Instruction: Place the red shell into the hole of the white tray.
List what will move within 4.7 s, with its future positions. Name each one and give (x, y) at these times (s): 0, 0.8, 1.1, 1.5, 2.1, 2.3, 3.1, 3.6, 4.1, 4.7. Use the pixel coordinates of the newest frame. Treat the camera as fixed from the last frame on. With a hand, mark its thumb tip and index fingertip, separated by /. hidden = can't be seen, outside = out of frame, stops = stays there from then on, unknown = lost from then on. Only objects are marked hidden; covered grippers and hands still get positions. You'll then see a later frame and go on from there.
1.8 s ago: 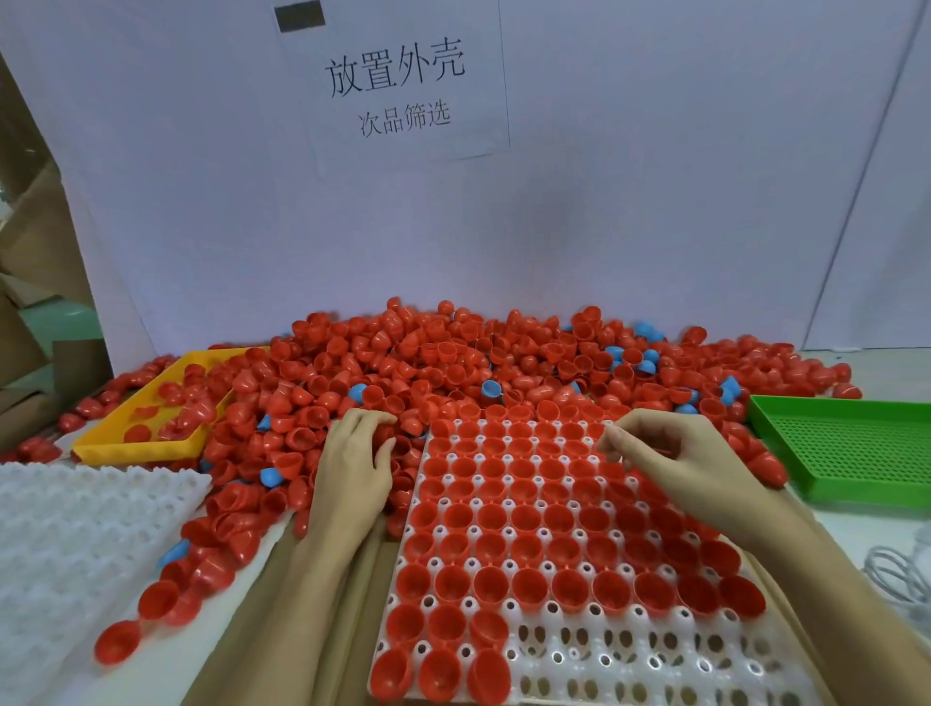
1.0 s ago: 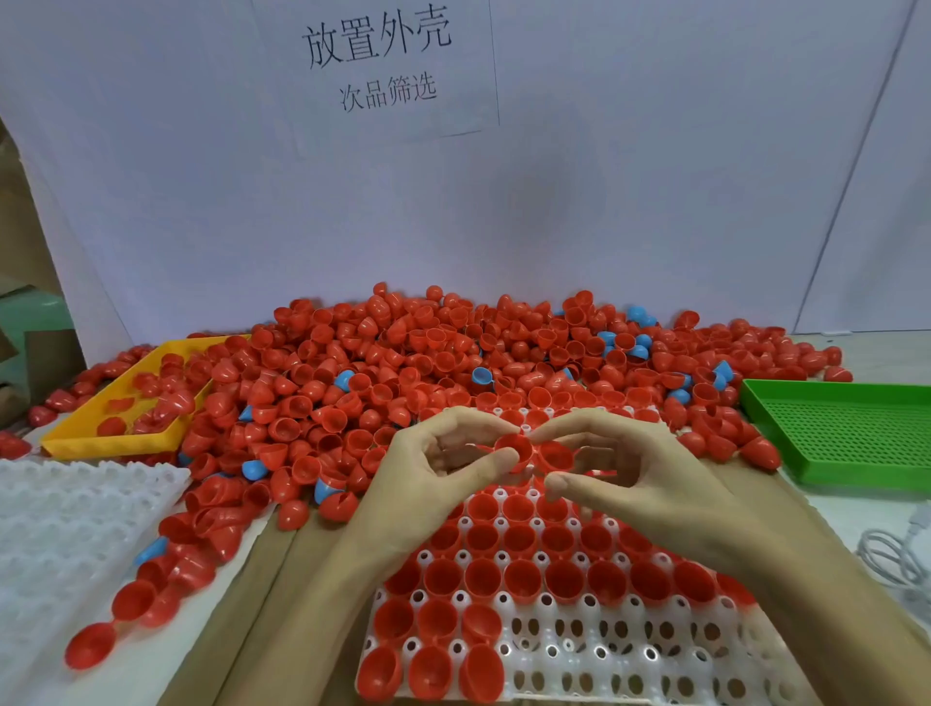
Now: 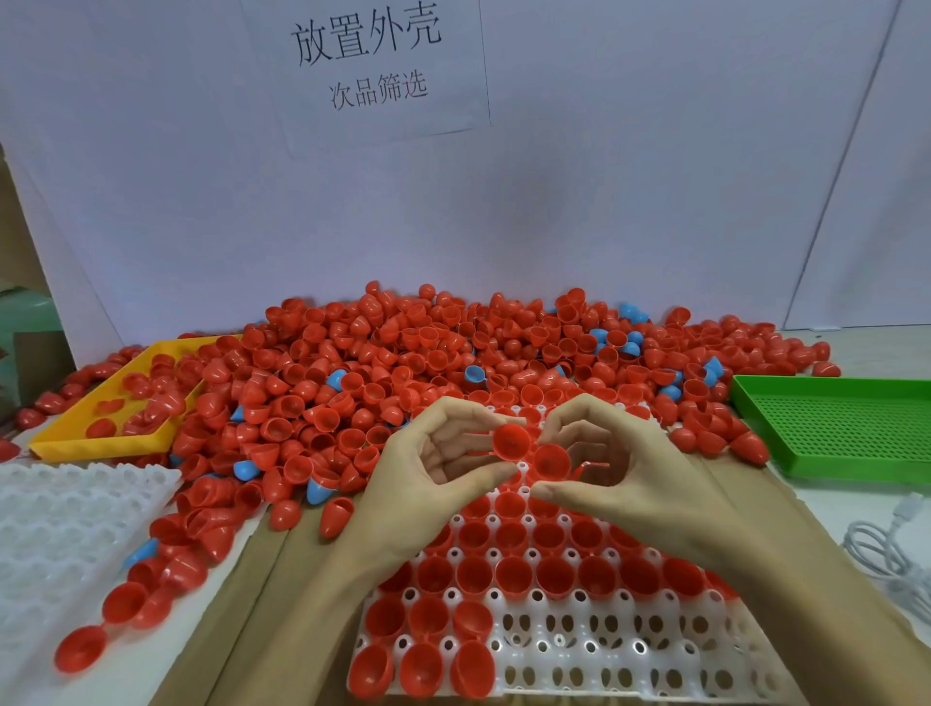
red hinged plastic shell: (531, 451) (512, 458) (521, 470) (521, 517) (526, 646) (518, 649) (519, 629) stops
left hand: (515, 466)/(503, 421) (503, 458)/(514, 427) (512, 455)/(514, 429) (404, 395)/(431, 420) (397, 403)/(419, 434) (393, 400)/(417, 432) (371, 404)/(385, 411) (358, 438)/(370, 398) (387, 369)/(400, 353) (389, 387)/(424, 375)
right hand: (535, 496)/(545, 446) (528, 483)/(523, 445) (522, 479)/(512, 464) (525, 529)/(511, 523) (523, 641)/(509, 617) (496, 621)/(481, 608) (488, 537)/(471, 543) (563, 432)/(549, 442) (583, 423)/(567, 433) (592, 420)/(577, 430)

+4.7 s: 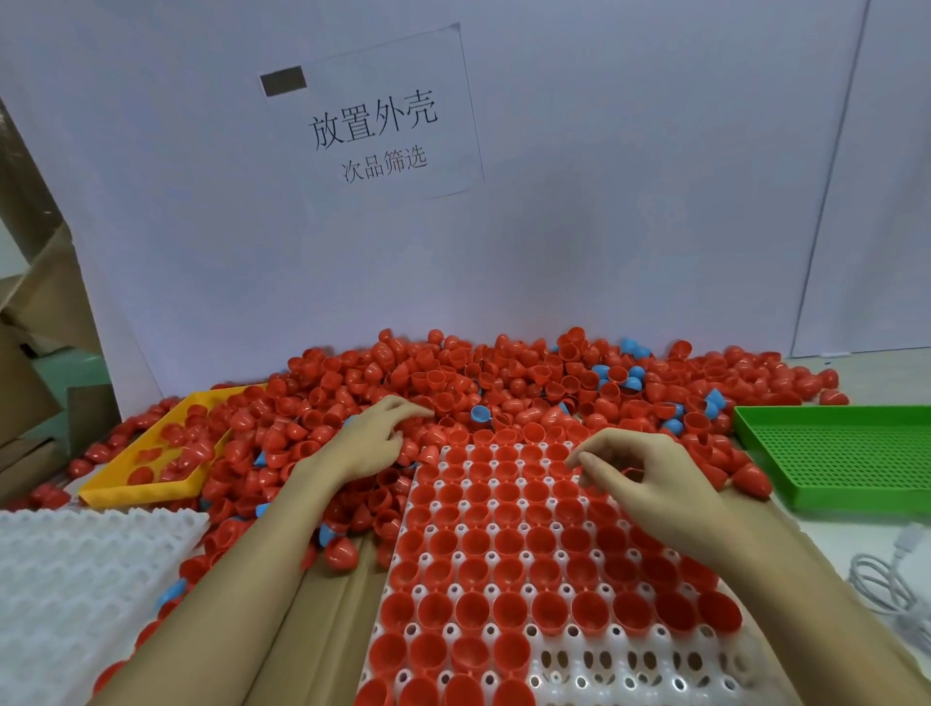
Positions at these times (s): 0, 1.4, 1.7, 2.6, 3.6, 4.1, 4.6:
red hinged plastic shell: (417, 415) (448, 444) hidden hidden hidden hidden hidden
red hinged plastic shell: hidden hidden hidden (447, 389) (518, 463) (516, 473) (515, 470)
left hand: (398, 430)/(431, 417) (430, 414)/(444, 434) (269, 358)/(245, 361) (451, 389)/(449, 387) (517, 479)/(504, 433) (513, 478)/(510, 437) (522, 485)/(517, 464)
right hand: (583, 456)/(567, 467) (550, 472)/(531, 459) (540, 481)/(523, 483) (548, 483)/(534, 497) (542, 478)/(532, 442) (522, 498)/(526, 433) (534, 479)/(534, 468)

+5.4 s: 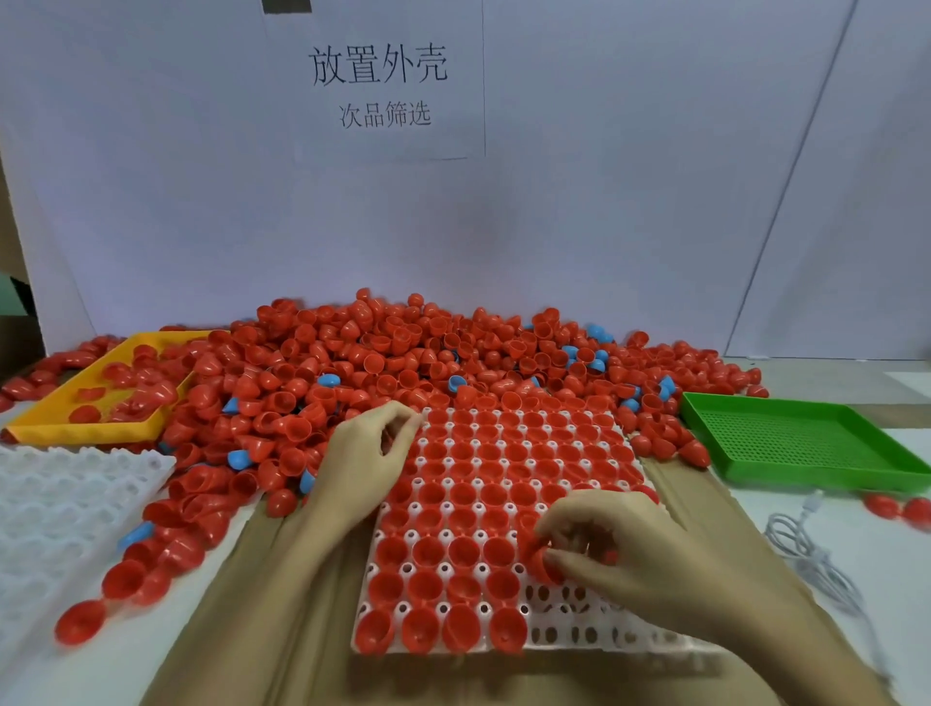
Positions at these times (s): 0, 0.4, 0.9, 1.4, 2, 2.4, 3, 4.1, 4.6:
red hinged plastic shell: (540, 555) (545, 611) (545, 613) (544, 605) stops
red hinged plastic shell: hidden hidden hidden hidden (451, 379) (459, 363) (536, 431) (554, 438) (587, 599)
left hand: (417, 419)/(422, 430) (422, 433)/(426, 437) (417, 432)/(418, 439) (384, 413)/(392, 410) (469, 387)/(465, 371) (472, 364)/(473, 358) (526, 449)/(514, 399) (431, 412)/(432, 415) (419, 423)/(418, 420)
right hand: (549, 560)/(536, 555) (547, 614)/(542, 596) (541, 614)/(534, 599) (549, 415)/(549, 435) (587, 398)/(577, 431) (588, 398)/(580, 423) (553, 430)/(539, 407) (566, 441)/(560, 445) (592, 605)/(590, 583)

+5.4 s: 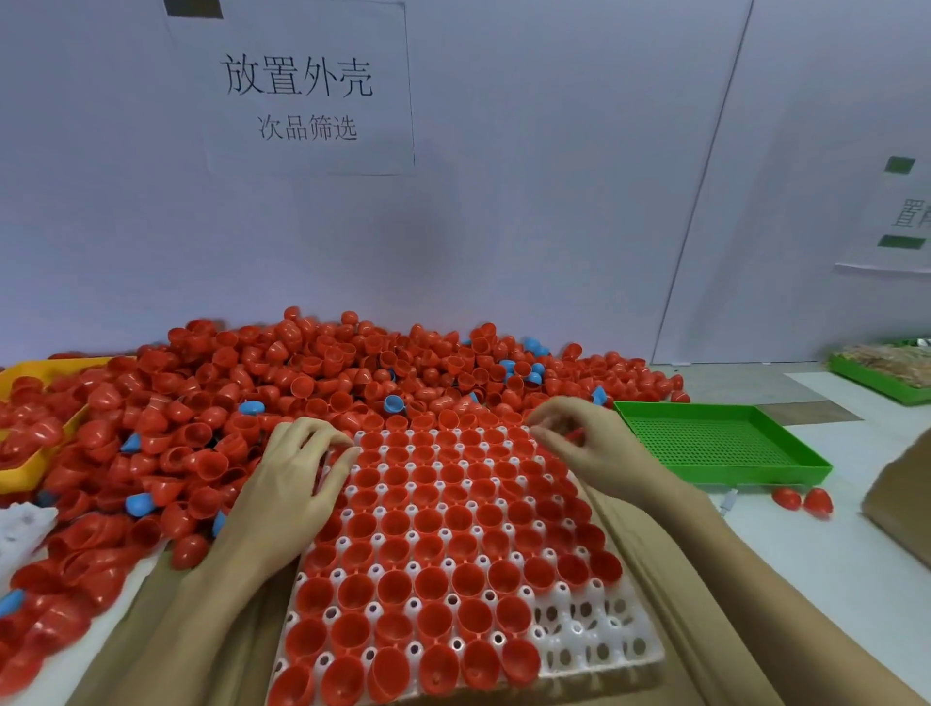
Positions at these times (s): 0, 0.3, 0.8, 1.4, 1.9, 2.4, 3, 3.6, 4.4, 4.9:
red hinged plastic shell: hidden hidden (561, 370) (452, 505) (436, 478) (433, 480) (439, 498) (302, 390) hidden hidden
left hand: (349, 457)/(352, 453) (343, 457)/(347, 454) (345, 457)/(349, 453) (447, 506)/(461, 471) (417, 454)/(426, 483) (430, 473)/(441, 476) (426, 468)/(453, 476) (278, 389)/(281, 390) (354, 403)/(350, 395) (391, 387)/(377, 381)
right hand: (537, 426)/(529, 419) (560, 411)/(543, 382) (553, 372)/(551, 369) (454, 489)/(442, 514) (455, 491)/(441, 454) (463, 481)/(446, 466) (462, 486)/(445, 485) (496, 452)/(472, 446) (499, 453)/(478, 459) (500, 451)/(481, 458)

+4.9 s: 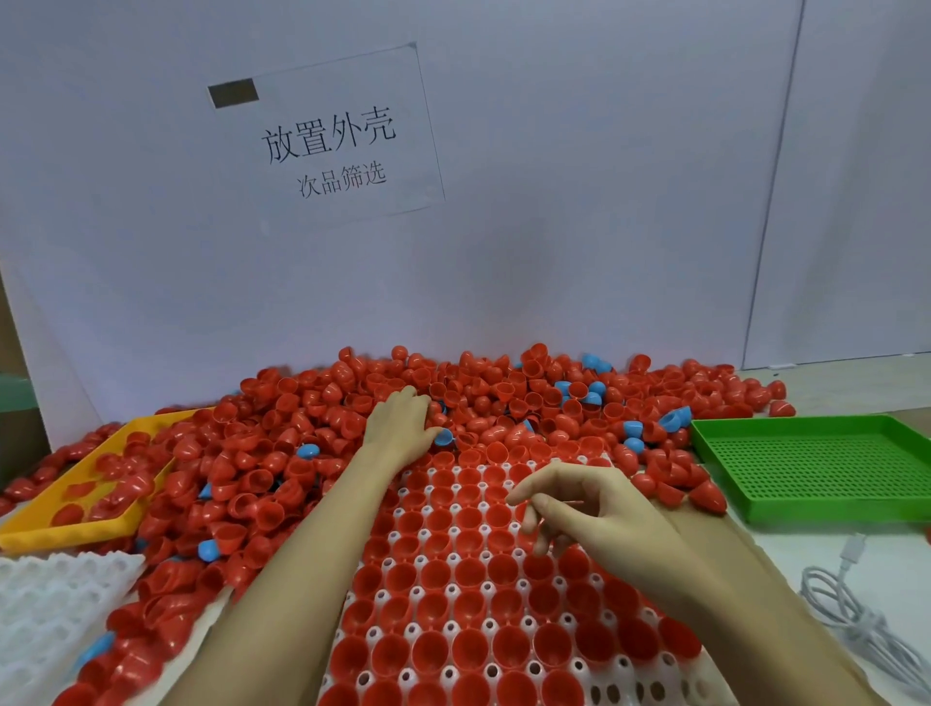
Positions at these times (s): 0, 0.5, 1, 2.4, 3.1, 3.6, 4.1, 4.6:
red hinged plastic shell: hidden (405, 401) (485, 430) (497, 513) (498, 500) (499, 521) (503, 530) (561, 510)
left hand: (438, 421)/(424, 415) (413, 413)/(415, 397) (481, 437)/(480, 409) (467, 485)/(489, 491) (481, 513)/(491, 494) (509, 557)/(485, 514) (525, 574)/(500, 524) (449, 538)/(450, 503)
right hand: (540, 494)/(517, 503) (545, 489)/(518, 497) (539, 471)/(527, 429) (511, 503)/(490, 500) (518, 488)/(490, 491) (523, 506)/(509, 470) (515, 532)/(513, 514) (571, 518)/(564, 503)

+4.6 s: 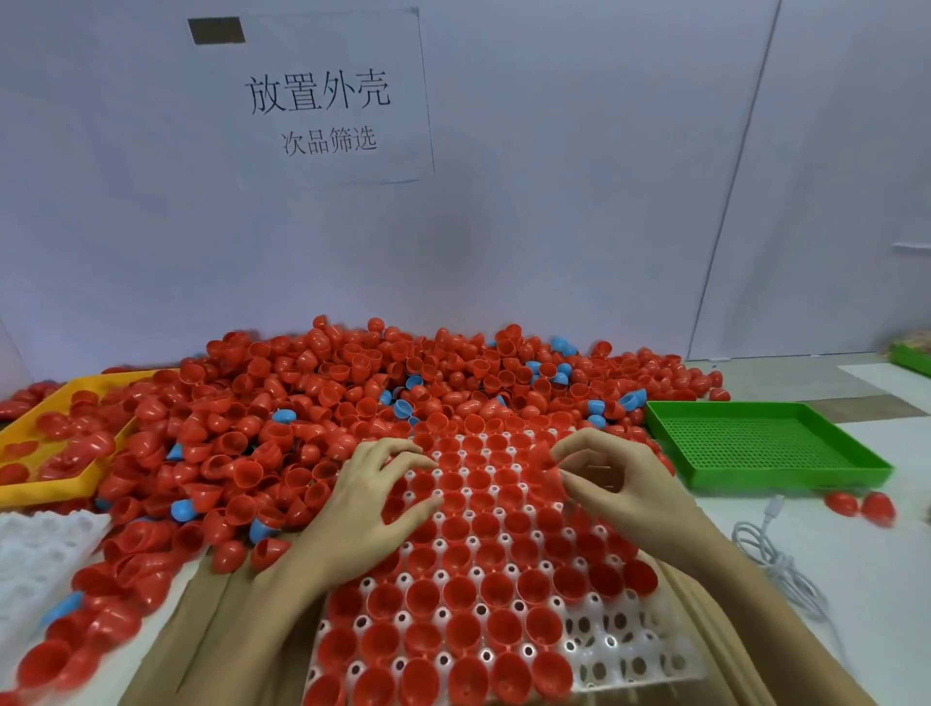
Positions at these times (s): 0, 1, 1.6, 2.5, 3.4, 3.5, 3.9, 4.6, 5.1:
red hinged plastic shell: (547, 470) (595, 653) (592, 629) stops
red hinged plastic shell: hidden hidden hidden (427, 421) (491, 446) (489, 445) (498, 444) (307, 407) hidden
left hand: (439, 496)/(437, 467) (435, 502)/(431, 475) (437, 504)/(432, 474) (443, 428)/(428, 406) (490, 448)/(481, 433) (505, 473)/(479, 419) (497, 471)/(480, 428) (343, 395)/(310, 385) (380, 387)/(371, 369)
right hand: (554, 478)/(549, 465) (597, 646)/(581, 631) (519, 435)/(515, 452) (512, 453)/(514, 466) (503, 458)/(489, 429) (514, 449)/(498, 417) (526, 428)/(509, 417) (552, 417)/(522, 408) (537, 427)/(514, 425)

